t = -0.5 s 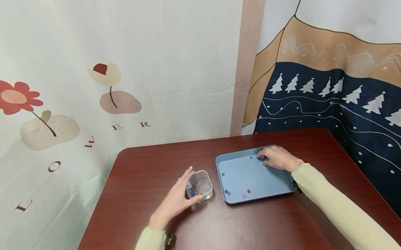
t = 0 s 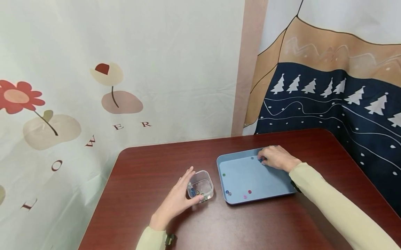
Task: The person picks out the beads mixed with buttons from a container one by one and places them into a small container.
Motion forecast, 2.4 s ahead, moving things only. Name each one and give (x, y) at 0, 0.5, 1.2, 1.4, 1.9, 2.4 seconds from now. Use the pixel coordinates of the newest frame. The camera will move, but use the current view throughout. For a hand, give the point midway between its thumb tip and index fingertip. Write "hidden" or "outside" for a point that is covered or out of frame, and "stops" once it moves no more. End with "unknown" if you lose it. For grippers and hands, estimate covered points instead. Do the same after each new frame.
dark blue bead: (261, 159) (261, 155) (248, 157) (239, 162) (214, 172) (206, 178)
right hand: (256, 162) (255, 158) (243, 159) (233, 165) (208, 174) (200, 180)

